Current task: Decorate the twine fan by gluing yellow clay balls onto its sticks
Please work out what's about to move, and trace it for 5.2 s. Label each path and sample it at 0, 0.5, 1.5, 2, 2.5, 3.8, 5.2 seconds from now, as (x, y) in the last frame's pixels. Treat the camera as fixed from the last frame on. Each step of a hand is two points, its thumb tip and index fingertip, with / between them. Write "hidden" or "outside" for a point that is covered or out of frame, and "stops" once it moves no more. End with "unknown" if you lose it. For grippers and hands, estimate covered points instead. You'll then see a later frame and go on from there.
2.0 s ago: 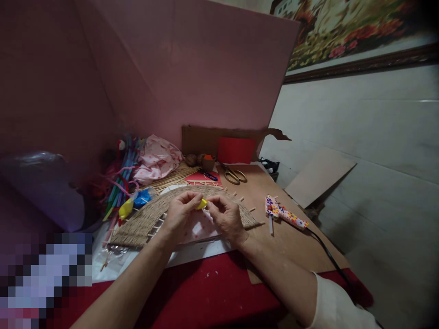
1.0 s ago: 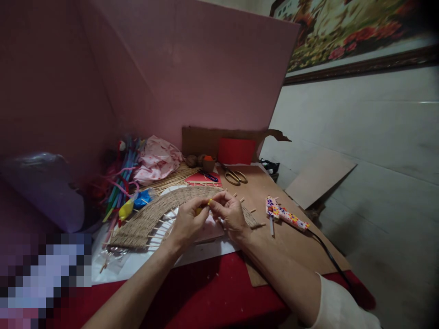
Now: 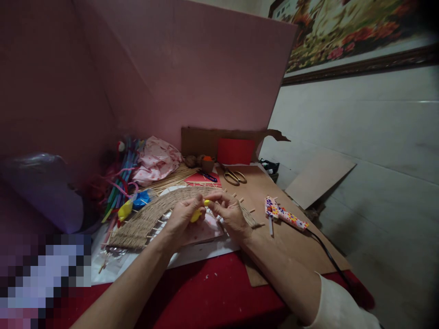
small yellow clay ball: (207, 203) (207, 203) (207, 205) (206, 205) (205, 204) (252, 208) (249, 218)
left hand: (207, 197)/(206, 208) (209, 202)/(203, 211) (207, 198)/(205, 208) (207, 199)/(203, 211) (208, 200)/(201, 212) (209, 210)/(209, 212) (211, 211)/(209, 214)
right hand: (206, 203)/(206, 202) (206, 204)/(203, 200) (207, 204)/(206, 202) (206, 204)/(205, 201) (205, 204)/(204, 201) (252, 209)/(252, 209) (250, 218)/(248, 219)

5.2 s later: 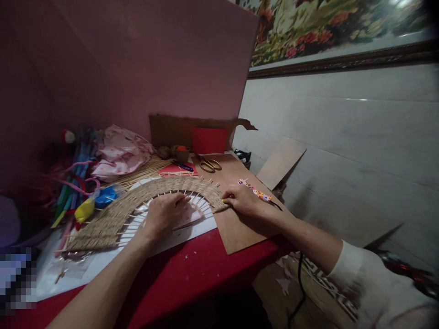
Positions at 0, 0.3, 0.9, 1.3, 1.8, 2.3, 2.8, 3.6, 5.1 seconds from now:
floral-patterned hot glue gun: (254, 190) (254, 190) (254, 190) (254, 190) (254, 190) (254, 190) (249, 188) (255, 188) (243, 191)
small yellow clay ball: (224, 200) (223, 199) (225, 200) (223, 201) (228, 193) (218, 204) (212, 189) stops
left hand: (187, 198)/(185, 203) (186, 198)/(185, 203) (186, 200)/(186, 202) (186, 199)/(185, 203) (190, 198)/(191, 196) (218, 207)/(217, 206) (214, 190)/(214, 191) (211, 191)/(211, 186) (211, 191)/(212, 190)
right hand: (225, 200)/(222, 201) (229, 198)/(222, 197) (233, 199)/(224, 198) (226, 202)/(222, 201) (226, 194)/(227, 192) (227, 193)/(226, 197) (250, 199)/(245, 189) (248, 193)/(254, 205) (237, 201)/(247, 207)

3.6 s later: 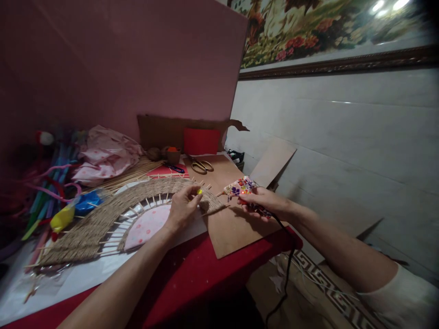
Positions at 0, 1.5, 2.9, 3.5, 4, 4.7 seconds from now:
floral-patterned hot glue gun: (244, 191) (233, 194) (232, 194) (236, 191) (235, 193) (234, 197)
right hand: (237, 196)/(244, 207) (227, 204)/(237, 210) (228, 204)/(236, 211) (236, 208)/(237, 207) (235, 210)/(238, 212) (233, 213)/(231, 214)

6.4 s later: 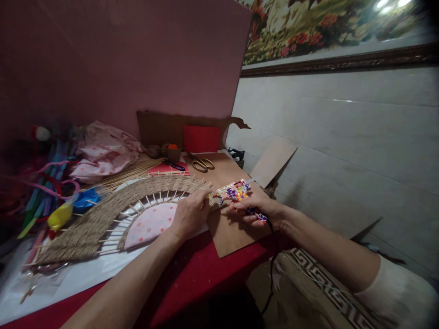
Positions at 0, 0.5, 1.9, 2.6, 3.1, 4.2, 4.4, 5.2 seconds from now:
floral-patterned hot glue gun: (237, 193) (243, 180) (235, 175) (237, 174) (238, 175) (235, 178) (230, 183) (232, 188)
small yellow clay ball: (203, 192) (204, 193) (188, 183) stops
left hand: (206, 200)/(212, 192) (205, 194)/(206, 192) (185, 181)/(186, 181) (172, 183)/(175, 173) (218, 174)/(214, 180) (217, 177)/(215, 175) (225, 178)/(221, 170) (223, 182)/(224, 176)
right hand: (235, 206)/(230, 206) (238, 186)/(233, 186) (228, 182)/(225, 179) (231, 183)/(226, 179) (234, 187)/(227, 182) (228, 188)/(222, 186) (224, 195)/(220, 193) (224, 196)/(219, 197)

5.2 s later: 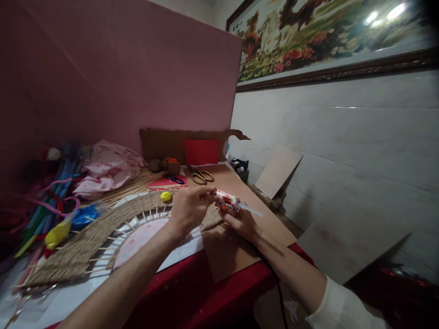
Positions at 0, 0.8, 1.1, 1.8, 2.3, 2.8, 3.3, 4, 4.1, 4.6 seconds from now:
floral-patterned hot glue gun: (228, 203) (228, 203) (227, 203) (225, 202) (224, 203) (230, 192) stops
left hand: (217, 197)/(219, 191) (218, 197)/(219, 191) (217, 195)/(221, 195) (211, 195)/(217, 199) (208, 195)/(214, 201) (221, 194)/(217, 201) (216, 193)/(213, 201) (214, 195)/(215, 201) (214, 195)/(215, 201) (214, 196)/(213, 195)
right hand: (220, 211)/(216, 212) (220, 213)/(217, 214) (219, 214)/(215, 213) (218, 213)/(212, 209) (217, 215)/(212, 213) (223, 205)/(219, 205) (224, 204)/(220, 205) (226, 203)/(221, 204) (226, 203)/(221, 203) (230, 202)/(221, 203)

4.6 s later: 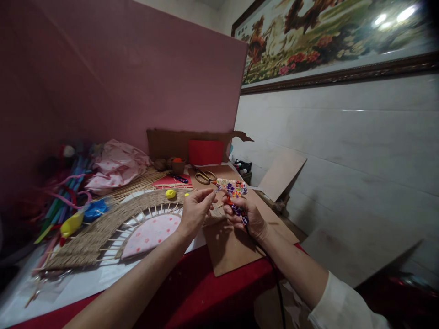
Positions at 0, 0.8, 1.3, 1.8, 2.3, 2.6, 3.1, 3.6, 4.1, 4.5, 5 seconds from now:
floral-patterned hot glue gun: (233, 190) (232, 191) (232, 192) (229, 193) (230, 192) (228, 195) (229, 194) (229, 195) (225, 197) (216, 206) (212, 210)
left hand: (217, 193)/(216, 192) (217, 195)/(216, 197) (217, 195)/(217, 199) (217, 193)/(213, 202) (219, 193)/(215, 199) (221, 194)/(212, 202) (222, 194)/(214, 201) (219, 194)/(215, 202) (215, 187)/(218, 200) (213, 198)/(211, 203) (211, 196)/(206, 207)
right hand: (233, 199)/(224, 201) (230, 201)/(223, 202) (230, 202)/(223, 203) (223, 205)/(222, 216) (225, 204)/(220, 209) (222, 207)/(221, 215) (223, 206)/(221, 212) (223, 206)/(219, 210) (222, 205)/(221, 199) (221, 215)/(217, 202) (221, 217)/(214, 204)

